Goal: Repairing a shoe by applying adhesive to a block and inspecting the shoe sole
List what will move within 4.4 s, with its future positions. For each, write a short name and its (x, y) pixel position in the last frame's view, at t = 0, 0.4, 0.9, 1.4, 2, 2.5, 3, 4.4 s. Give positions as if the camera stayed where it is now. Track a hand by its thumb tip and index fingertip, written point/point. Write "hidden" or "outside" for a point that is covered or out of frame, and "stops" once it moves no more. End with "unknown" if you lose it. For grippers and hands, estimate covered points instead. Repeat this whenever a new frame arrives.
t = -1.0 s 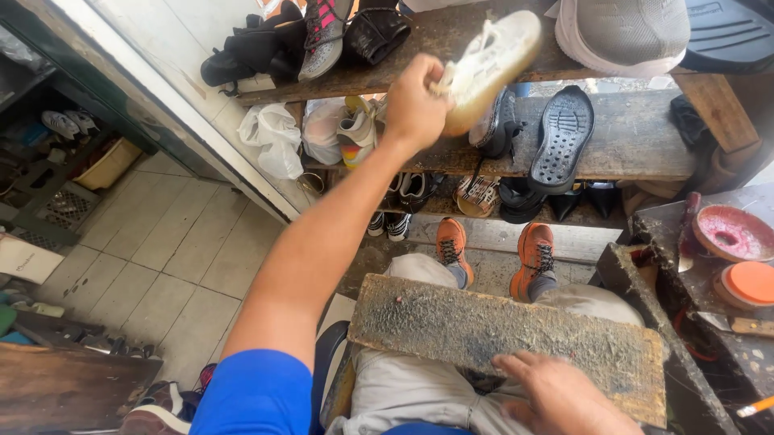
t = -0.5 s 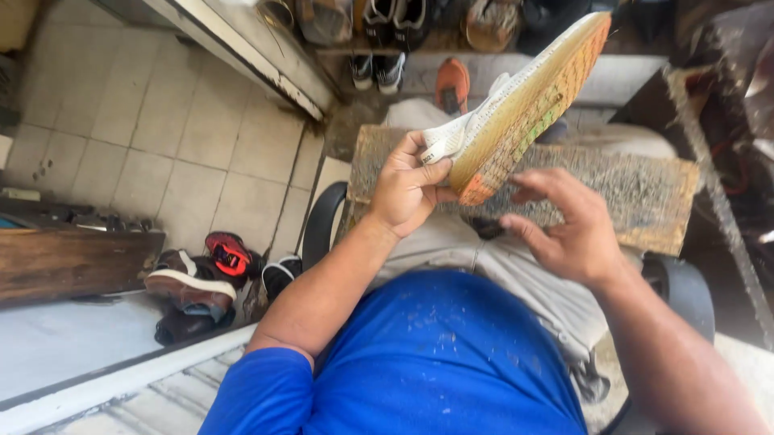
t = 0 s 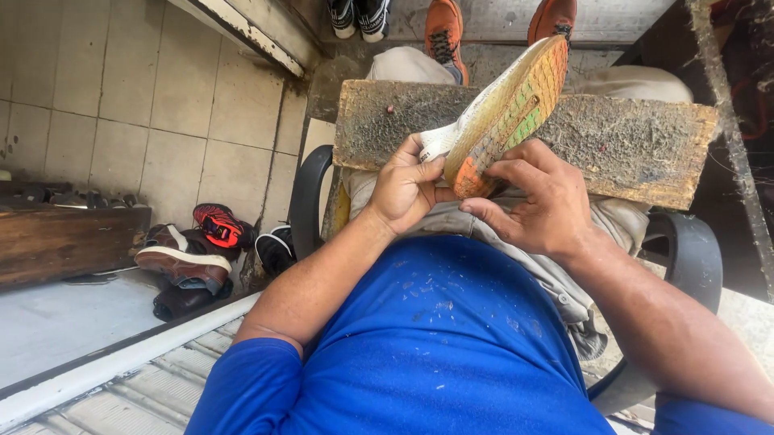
white sneaker with tan sole: (502, 117) (509, 111) (497, 103) (499, 96) (501, 83) (533, 93) (540, 100) (468, 108)
left hand: (444, 161)/(437, 144) (487, 151)/(464, 139) (466, 142)/(447, 130) (455, 143)/(443, 129) (445, 144)/(429, 123) (454, 164)/(434, 142) (456, 163)/(450, 130) (451, 164)/(460, 106)
right hand: (464, 201)/(487, 175) (508, 181)/(528, 166) (534, 162)/(537, 164) (544, 169)/(548, 169) (527, 184)/(532, 182) (511, 158)/(534, 136) (508, 163)/(530, 139) (493, 164)/(489, 133)

